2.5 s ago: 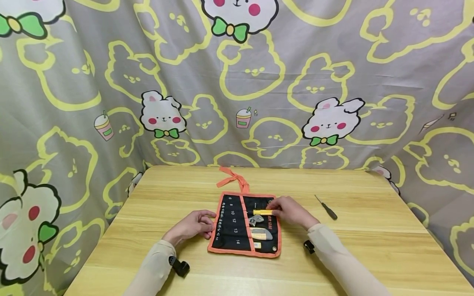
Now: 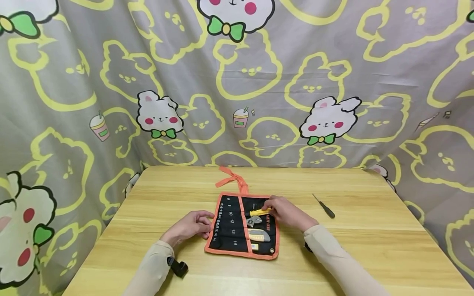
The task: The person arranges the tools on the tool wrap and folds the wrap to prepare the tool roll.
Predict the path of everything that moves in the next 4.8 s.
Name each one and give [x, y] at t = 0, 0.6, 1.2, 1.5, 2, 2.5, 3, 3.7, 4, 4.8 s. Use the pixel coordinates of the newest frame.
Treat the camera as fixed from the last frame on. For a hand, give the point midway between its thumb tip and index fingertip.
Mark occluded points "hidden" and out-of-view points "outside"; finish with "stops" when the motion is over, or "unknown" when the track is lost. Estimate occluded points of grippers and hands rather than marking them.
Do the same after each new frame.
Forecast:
right hand: [268, 212] [265, 214] [266, 212] [267, 214] [267, 216] [261, 219] [264, 218] [264, 216] [272, 210] [333, 201]

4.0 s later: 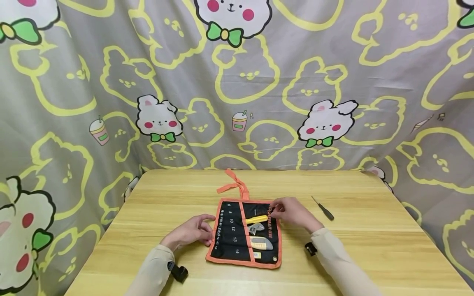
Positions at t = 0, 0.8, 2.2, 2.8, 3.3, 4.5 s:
black-handled screwdriver: [324, 210] [324, 210] [319, 208] [309, 201] [292, 198] [266, 208]
right hand: [272, 212] [332, 203] [329, 212] [318, 205] [300, 199] [274, 206]

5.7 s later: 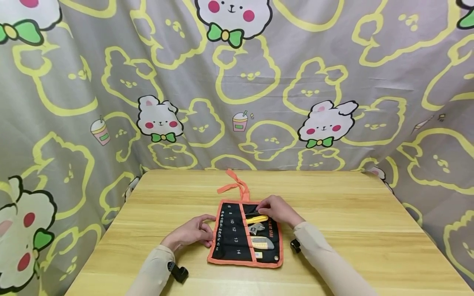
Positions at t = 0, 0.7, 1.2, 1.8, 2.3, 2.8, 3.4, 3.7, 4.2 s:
left hand: [214, 230] [214, 230] [215, 230] [215, 230] [215, 229] [215, 232] [221, 266] [222, 266] [223, 255]
right hand: [259, 212] [254, 214] [257, 215] [255, 215] [261, 211] [280, 221] [273, 269] [271, 268] [274, 255]

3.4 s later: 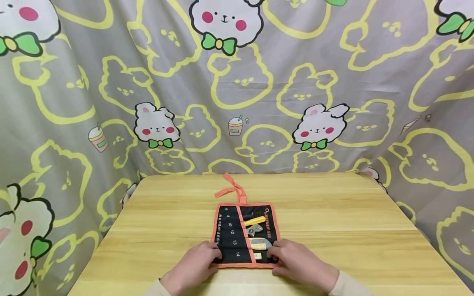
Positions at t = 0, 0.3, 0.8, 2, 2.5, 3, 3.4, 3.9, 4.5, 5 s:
left hand: [218, 268] [219, 268] [221, 258] [230, 244] [229, 248] [230, 248] [232, 244] [234, 246] [231, 230] [233, 241]
right hand: [270, 269] [268, 269] [271, 255] [264, 241] [265, 249] [264, 246] [263, 241] [263, 238] [259, 228] [261, 231]

